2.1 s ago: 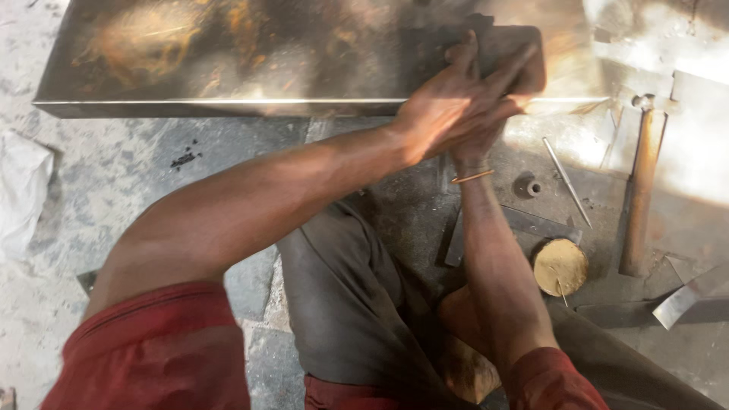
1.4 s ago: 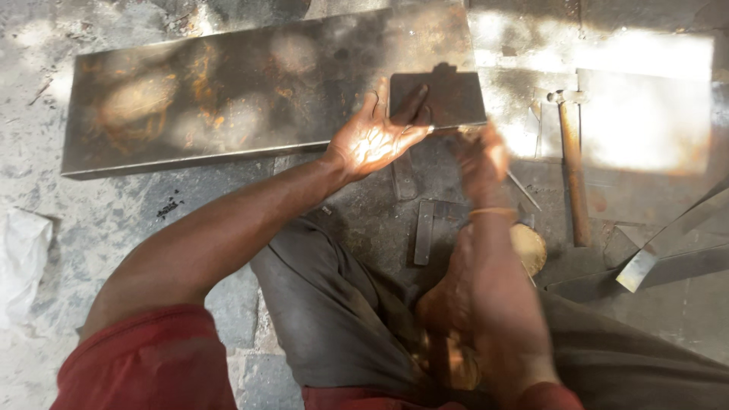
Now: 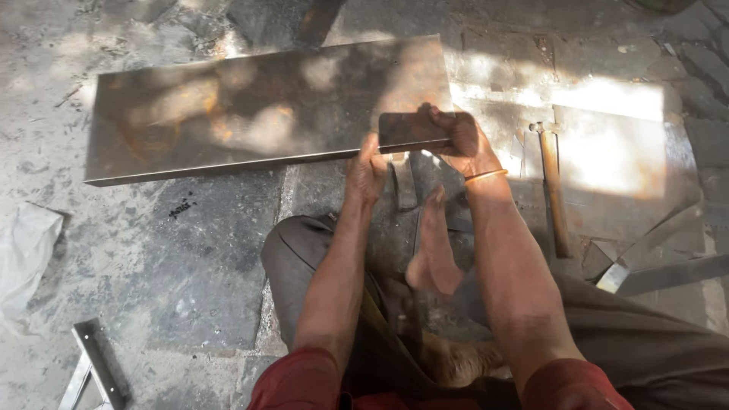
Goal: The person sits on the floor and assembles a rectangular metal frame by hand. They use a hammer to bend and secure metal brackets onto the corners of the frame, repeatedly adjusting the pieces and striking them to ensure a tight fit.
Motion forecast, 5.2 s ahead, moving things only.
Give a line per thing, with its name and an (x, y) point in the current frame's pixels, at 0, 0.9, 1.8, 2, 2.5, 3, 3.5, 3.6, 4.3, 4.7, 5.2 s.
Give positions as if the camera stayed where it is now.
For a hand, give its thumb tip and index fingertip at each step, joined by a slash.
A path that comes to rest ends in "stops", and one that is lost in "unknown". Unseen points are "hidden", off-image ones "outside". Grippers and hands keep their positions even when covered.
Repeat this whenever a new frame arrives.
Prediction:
long rectangular metal shelf frame: (273, 110) (254, 98) (262, 102) (262, 104) (262, 117) (265, 116) (266, 119) (268, 117) (272, 117) (272, 120) (274, 111)
wooden-handled ball-peen hammer: (552, 182) (552, 182) (602, 69) (583, 83) (467, 161) (479, 142) (474, 159) (509, 144) (505, 147) (602, 188) (465, 165)
right hand: (437, 108)/(427, 111) (443, 120)/(433, 121) (597, 61)/(604, 66) (517, 117)/(525, 120) (474, 223)/(491, 217) (495, 207)/(511, 197) (494, 227)/(510, 212) (499, 224)/(518, 206) (503, 220)/(515, 211) (492, 218)/(502, 208) (476, 217)/(492, 205)

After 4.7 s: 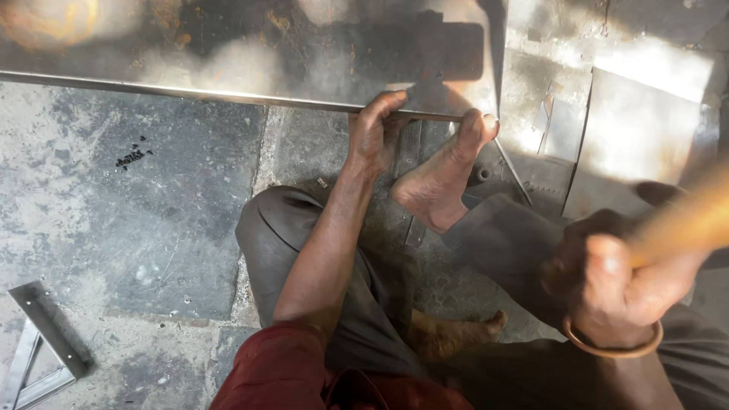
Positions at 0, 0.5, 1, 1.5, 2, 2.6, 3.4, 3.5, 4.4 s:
long rectangular metal shelf frame: (245, 36) (249, 23) (248, 24) (236, 15) (243, 25) (262, 35) (262, 31) (265, 35) (269, 26)
wooden-handled ball-peen hammer: (689, 225) (502, 147) (683, 209) (503, 144) outside (544, 136) outside (716, 271) (531, 127)
left hand: (396, 98)/(401, 94) (400, 92)/(407, 86) (388, 98)/(406, 91) (399, 94)/(406, 92) (404, 99)/(409, 98) (403, 92)/(415, 92) (400, 90)/(405, 90) (401, 91)/(406, 92) (405, 78)/(411, 75)
right hand: (528, 224)/(539, 211) (498, 210)/(516, 196) (585, 234)/(599, 196) (504, 202)/(521, 186) (608, 231)/(609, 196) (534, 223)/(557, 201) (559, 237)/(584, 208) (560, 232)/(583, 204) (515, 201)/(522, 193)

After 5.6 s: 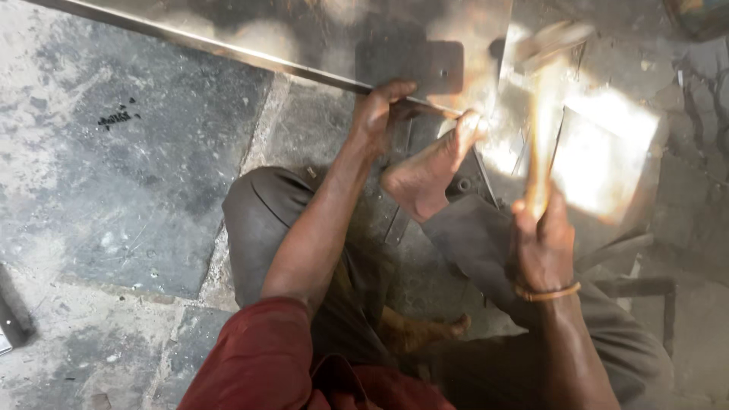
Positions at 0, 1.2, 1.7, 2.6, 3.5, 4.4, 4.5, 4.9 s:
long rectangular metal shelf frame: (285, 23) (225, 44) (316, 190) (256, 31) (433, 296) (432, 284) (430, 272) (434, 246)
wooden-handled ball-peen hammer: (543, 142) (539, 141) (539, 141) (539, 141) (539, 141) (481, 230) (474, 242) (440, 295)
left hand: (405, 88)/(411, 91) (312, 48)/(308, 37) (323, 97)/(351, 91) outside (270, 202)/(268, 192) (248, 231)/(247, 208) (245, 236)/(242, 214) (302, 281)/(275, 252)
right hand: (520, 207)/(541, 184) (463, 197)/(518, 144) (445, 110)/(444, 112) (439, 75)/(427, 58) (453, 246)/(459, 245) (484, 216)/(484, 203) unknown

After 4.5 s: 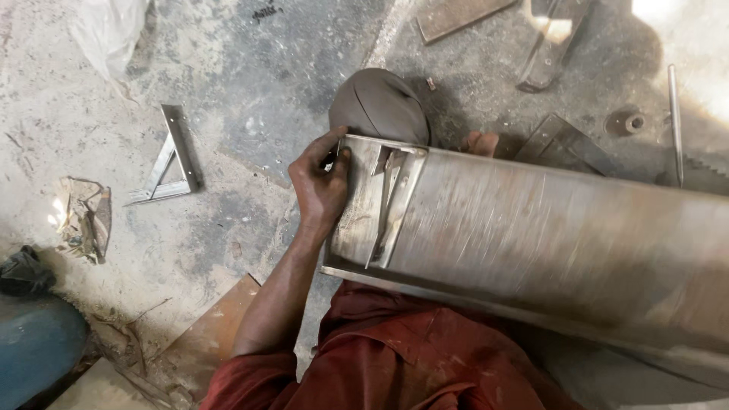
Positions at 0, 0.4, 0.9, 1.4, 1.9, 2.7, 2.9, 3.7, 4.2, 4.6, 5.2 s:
long rectangular metal shelf frame: (541, 245) (556, 215) (544, 211) (539, 201) (535, 203) (530, 198) (529, 199) (555, 195) (527, 190) (587, 248) (550, 268)
wooden-handled ball-peen hammer: (635, 225) (541, 278) (522, 265) (482, 267) (567, 242) (506, 245) (522, 239) (709, 127) outside outside outside
left hand: (342, 154)/(342, 131) (387, 210)/(361, 175) (358, 214)/(357, 172) (360, 216)/(335, 170) (363, 210)/(339, 172) (366, 206)/(337, 172) (364, 208)/(338, 171) (372, 191)/(386, 148) (363, 186)/(382, 147) (351, 153)/(374, 147) (363, 180)/(389, 185)

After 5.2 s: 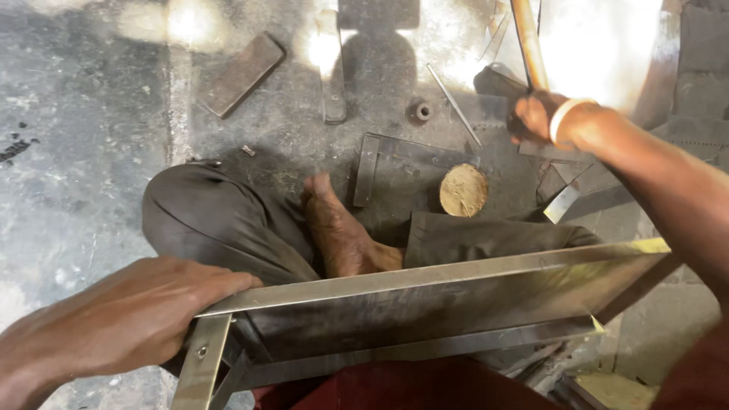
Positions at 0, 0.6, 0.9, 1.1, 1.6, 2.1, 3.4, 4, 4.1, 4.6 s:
long rectangular metal shelf frame: (427, 313) (407, 296) (415, 302) (414, 300) (149, 158) (111, 173) (145, 179) (171, 161) (182, 162) (171, 160)
wooden-handled ball-peen hammer: (527, 40) (503, 43) stops
thin steel punch rod: (454, 105) (456, 76) (456, 74) (439, 72) hidden hidden hidden hidden hidden hidden
left hand: (216, 328)/(250, 311) (200, 309)/(237, 284) (198, 310)/(239, 293) (178, 318)/(218, 302) outside outside (23, 409)/(20, 325) (58, 379)/(67, 306) (62, 387)/(72, 311) (60, 367)/(58, 303)
right hand: (511, 131)/(512, 135) (463, 107)/(471, 99) (445, 128)/(442, 118) (451, 117)/(441, 111) (262, 180)/(256, 164) (61, 338)/(39, 329) (83, 336)/(75, 321) (108, 314)/(113, 301) (121, 314)/(116, 302) (113, 318)/(116, 290)

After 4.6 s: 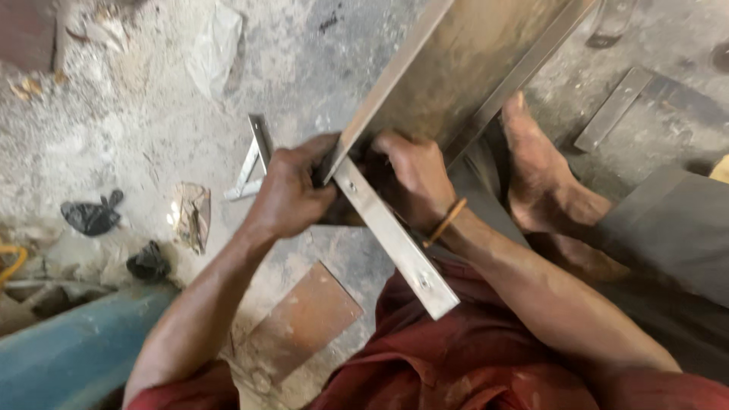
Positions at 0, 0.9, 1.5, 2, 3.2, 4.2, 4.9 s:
long rectangular metal shelf frame: (473, 63) (420, 70) (398, 59) (507, 67) (509, 54) outside outside
rectangular iron block: outside outside (611, 43) (450, 207) hidden (589, 77) hidden
left hand: (333, 187)/(350, 145) (314, 233)/(323, 194) (277, 202)/(296, 152) (308, 158)/(342, 117) (340, 155)/(377, 94) (650, 14)/outside (640, 39)/outside
right hand: (367, 176)/(378, 157) (549, 74)/(529, 74) (569, 49)/(572, 27) (472, 220)/(452, 194) (413, 178)/(415, 132) (608, 66)/(612, 56) (616, 71)/(627, 42)

